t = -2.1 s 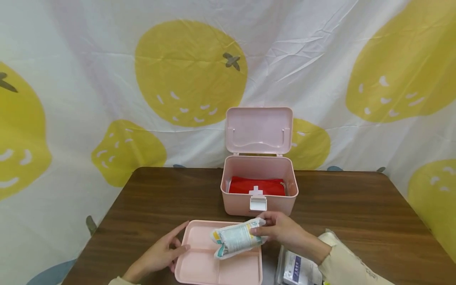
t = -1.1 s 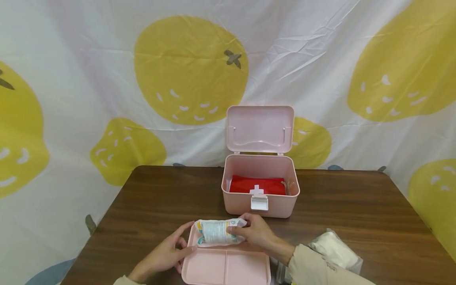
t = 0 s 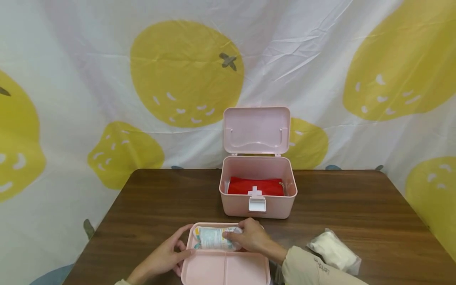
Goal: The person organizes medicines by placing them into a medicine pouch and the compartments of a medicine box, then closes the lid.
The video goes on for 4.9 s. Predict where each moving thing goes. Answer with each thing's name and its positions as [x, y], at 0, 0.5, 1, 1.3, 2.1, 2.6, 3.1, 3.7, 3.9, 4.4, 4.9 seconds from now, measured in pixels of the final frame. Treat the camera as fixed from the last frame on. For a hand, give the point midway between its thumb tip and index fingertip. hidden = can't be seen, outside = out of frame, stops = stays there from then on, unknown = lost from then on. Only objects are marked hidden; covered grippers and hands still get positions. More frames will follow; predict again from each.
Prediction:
clear bag with white and purple packets: [278, 275] [278, 275] [278, 275] [278, 275] [278, 275] [314, 277] [311, 275] [297, 264] [288, 262] [255, 258] [231, 261]
right hand: [232, 231] [236, 231] [241, 227] [254, 222] [281, 242] [284, 253] [285, 250] [281, 235] [276, 233] [258, 233] [238, 239]

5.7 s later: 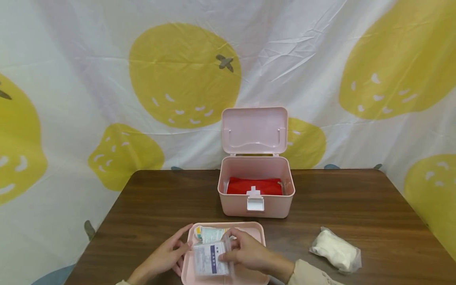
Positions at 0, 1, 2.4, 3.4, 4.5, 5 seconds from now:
bandage packet with teal and yellow print: [336, 250] [336, 250] [336, 250] [335, 248] [340, 242] [333, 230]
right hand: [224, 244] [221, 252] [276, 231] [322, 229] [327, 231] [330, 217]

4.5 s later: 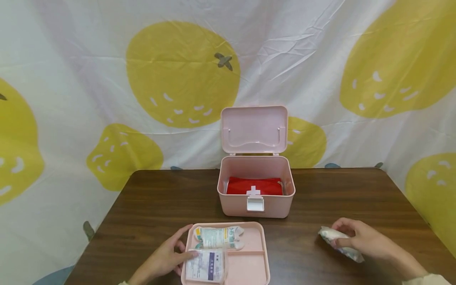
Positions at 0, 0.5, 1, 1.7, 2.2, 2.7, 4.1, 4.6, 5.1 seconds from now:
bandage packet with teal and yellow print: [341, 244] [334, 232] [310, 231] [269, 244] [246, 245] [239, 251] [242, 266] [242, 266] [248, 264]
right hand: [328, 231] [330, 217] [310, 214] [266, 226] [245, 231] [240, 238] [242, 253] [241, 252] [259, 223]

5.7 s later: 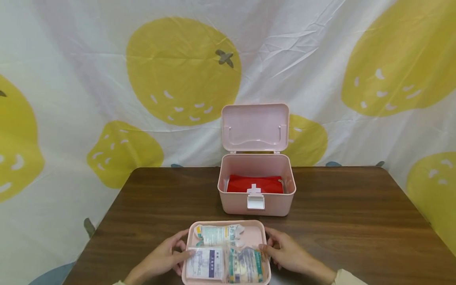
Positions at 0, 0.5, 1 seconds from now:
pink compartment tray: [227, 253] [228, 250] [234, 242]
left hand: [197, 236] [198, 232] [200, 221]
right hand: [260, 230] [265, 227] [273, 222]

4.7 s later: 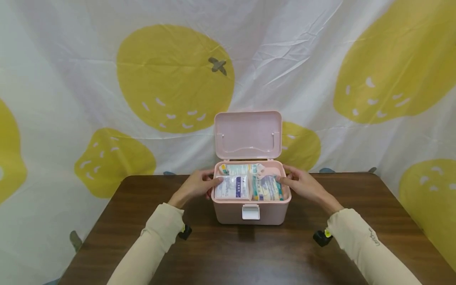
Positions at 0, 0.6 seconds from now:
left hand: [226, 174] [218, 159]
right hand: [278, 170] [281, 159]

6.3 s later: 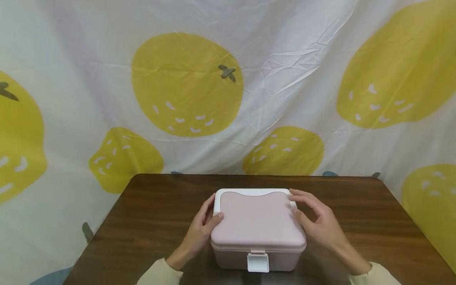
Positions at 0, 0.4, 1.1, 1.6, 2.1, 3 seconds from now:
right hand: [288, 201] [258, 247] [254, 252] [255, 253] [254, 253] [251, 251]

